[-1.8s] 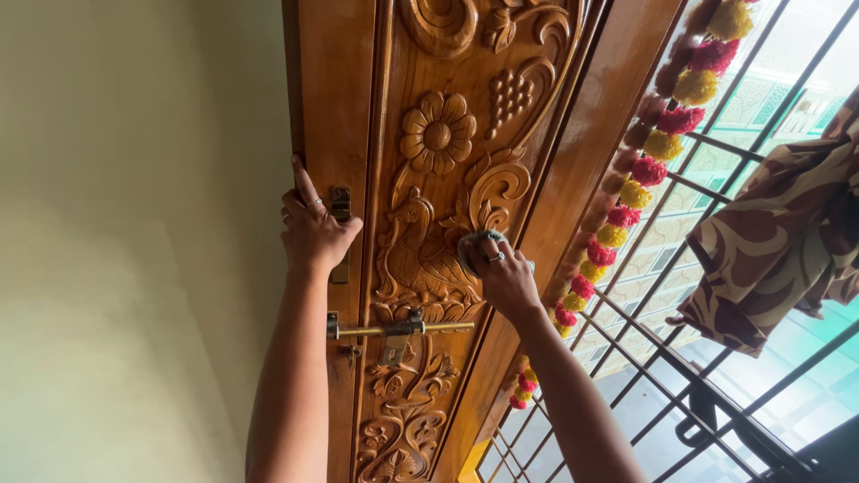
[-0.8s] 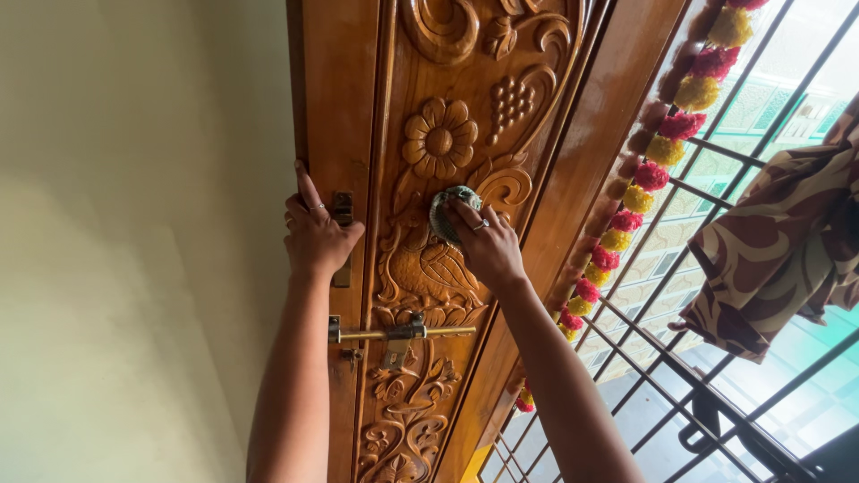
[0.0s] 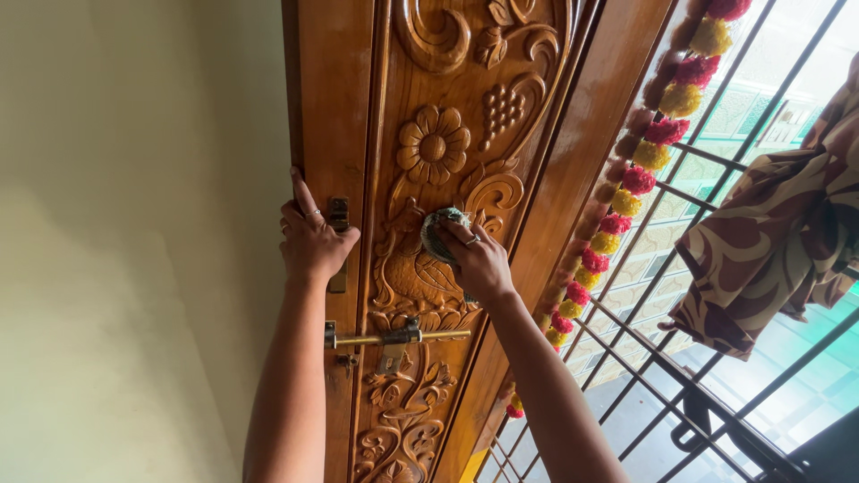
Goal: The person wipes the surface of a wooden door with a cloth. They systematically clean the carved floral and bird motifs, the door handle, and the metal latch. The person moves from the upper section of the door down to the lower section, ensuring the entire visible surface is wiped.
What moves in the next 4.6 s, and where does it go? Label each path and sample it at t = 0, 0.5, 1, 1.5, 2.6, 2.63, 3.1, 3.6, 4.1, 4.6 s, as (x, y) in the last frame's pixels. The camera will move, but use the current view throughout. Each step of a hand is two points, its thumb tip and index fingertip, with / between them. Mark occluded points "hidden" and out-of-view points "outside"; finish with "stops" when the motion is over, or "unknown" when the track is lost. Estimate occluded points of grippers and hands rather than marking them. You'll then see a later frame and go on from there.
green cleaning cloth: (443, 232) (445, 242) (451, 248) (504, 264) (459, 269) (460, 270) (470, 270) (453, 262) (448, 277) (511, 212)
right hand: (454, 258)/(437, 226) (460, 259)/(437, 232) (463, 254)/(439, 229) (508, 258)/(497, 236) (470, 269)/(453, 251) (471, 271)/(454, 252) (481, 279)/(467, 256) (467, 283)/(455, 248) (452, 284)/(462, 275) (521, 215)/(520, 192)

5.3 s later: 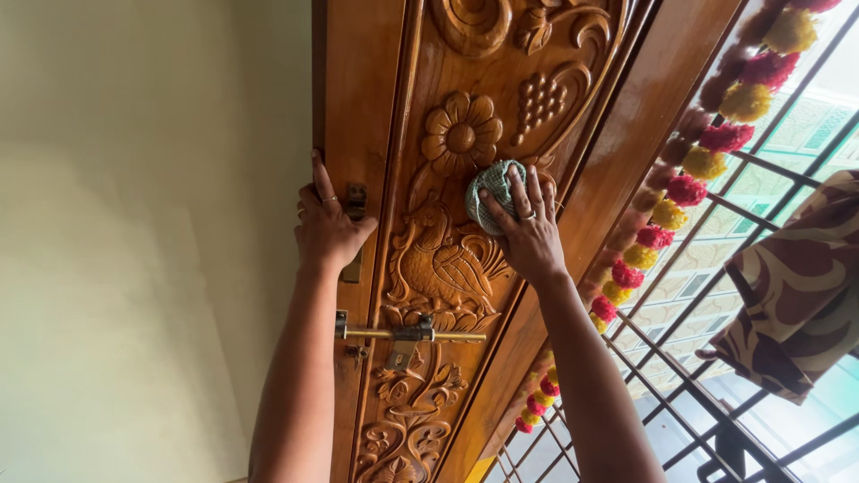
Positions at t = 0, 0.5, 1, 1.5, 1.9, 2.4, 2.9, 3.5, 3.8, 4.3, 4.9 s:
green cleaning cloth: (495, 196) (480, 264) (472, 271) (454, 261) (458, 283) (435, 274) (439, 234) (438, 233) (445, 229) (461, 208) (441, 206)
right hand: (489, 230)/(479, 192) (501, 302)/(468, 268) (489, 287)/(454, 286) (476, 281)/(441, 277) (468, 297)/(444, 297) (436, 292)/(408, 286) (451, 251)/(429, 235) (452, 255)/(432, 240) (458, 250)/(437, 236) (479, 230)/(451, 219) (451, 233)/(431, 215)

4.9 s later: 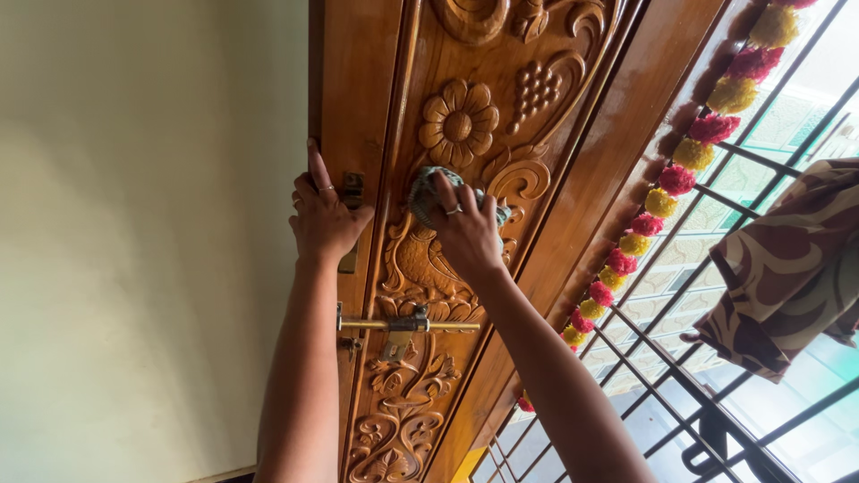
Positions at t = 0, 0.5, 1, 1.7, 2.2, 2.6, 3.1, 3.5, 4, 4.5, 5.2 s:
green cleaning cloth: (438, 196) (424, 206) (419, 213) (404, 218) (406, 195) (410, 213) (406, 238) (412, 285) (414, 237) (408, 212) (405, 162)
right hand: (448, 223)/(429, 205) (441, 229)/(412, 215) (438, 237)/(411, 224) (422, 236)/(392, 206) (406, 226)/(388, 175) (405, 236)/(388, 195) (401, 259)/(388, 230) (407, 308)/(376, 285) (424, 246)/(406, 218) (381, 231)/(375, 223) (410, 176)/(392, 158)

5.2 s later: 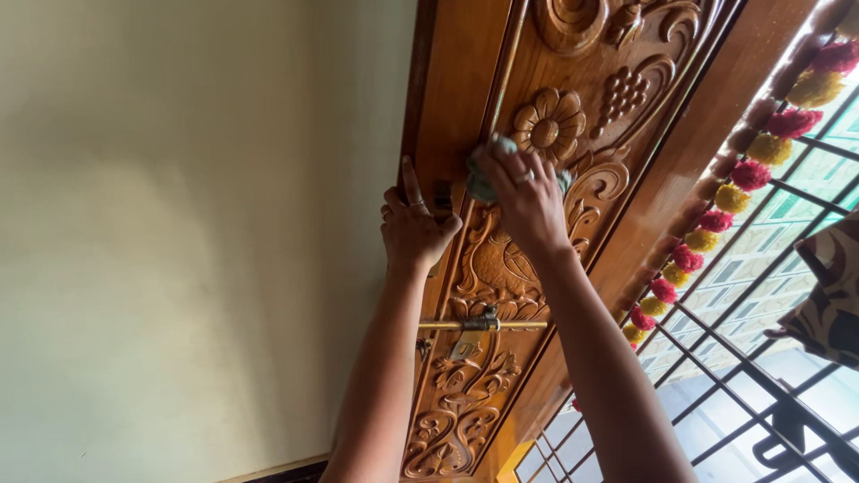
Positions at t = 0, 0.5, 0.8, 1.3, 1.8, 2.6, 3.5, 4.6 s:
green cleaning cloth: (497, 170) (484, 205) (483, 216) (485, 236) (479, 260) (470, 290) (503, 210) (493, 300)
right hand: (501, 183)/(484, 167) (476, 219)/(464, 208) (472, 229)/(463, 212) (462, 252)/(455, 233) (454, 279)/(442, 262) (456, 320)/(441, 305) (506, 225)/(491, 214) (488, 329)/(471, 320)

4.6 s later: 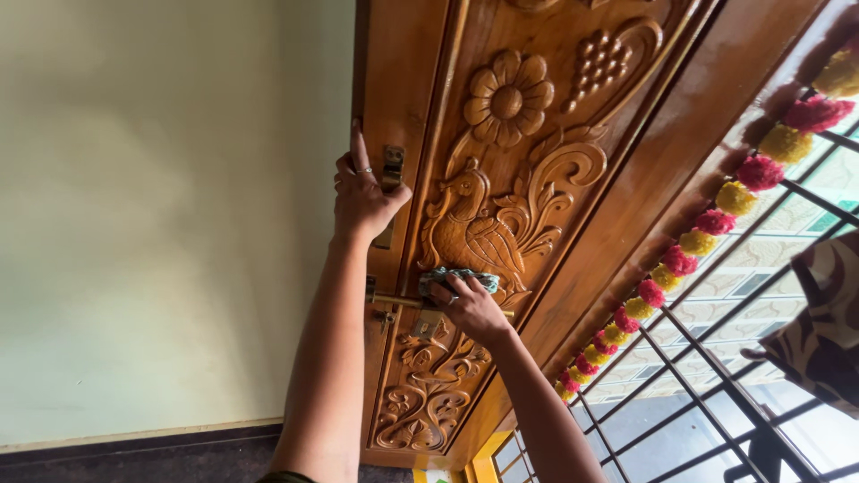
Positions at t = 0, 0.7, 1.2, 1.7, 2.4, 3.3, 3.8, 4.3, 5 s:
green cleaning cloth: (456, 282) (544, 313) (552, 203) (548, 226) (539, 292) (701, 61) (649, 156) (590, 256) (600, 268)
right hand: (447, 311)/(431, 300) (530, 311)/(510, 306) (547, 231)/(547, 206) (547, 253)/(541, 226) (545, 316)/(529, 293) (714, 100)/(696, 73) (647, 188)/(635, 169) (591, 282)/(574, 261) (604, 296)/(597, 279)

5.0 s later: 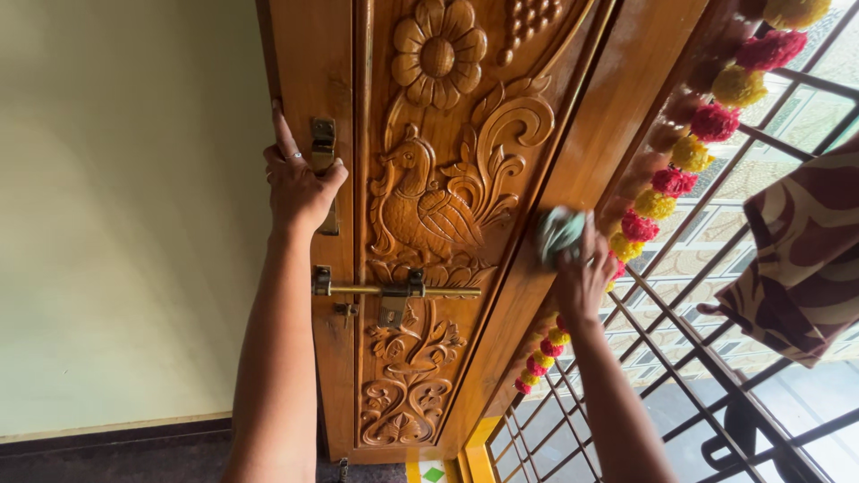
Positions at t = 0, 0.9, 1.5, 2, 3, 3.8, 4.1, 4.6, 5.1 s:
green cleaning cloth: (564, 237) (499, 278) (406, 274) (401, 274) (371, 275) (386, 268) (410, 278) (390, 276) (507, 290)
right hand: (569, 266)/(561, 250) (509, 297)/(503, 293) (433, 290)/(401, 275) (420, 287)/(403, 267) (388, 283)/(374, 267) (394, 279)/(368, 264) (412, 276)/(408, 275) (411, 290)/(381, 275) (530, 295)/(515, 287)

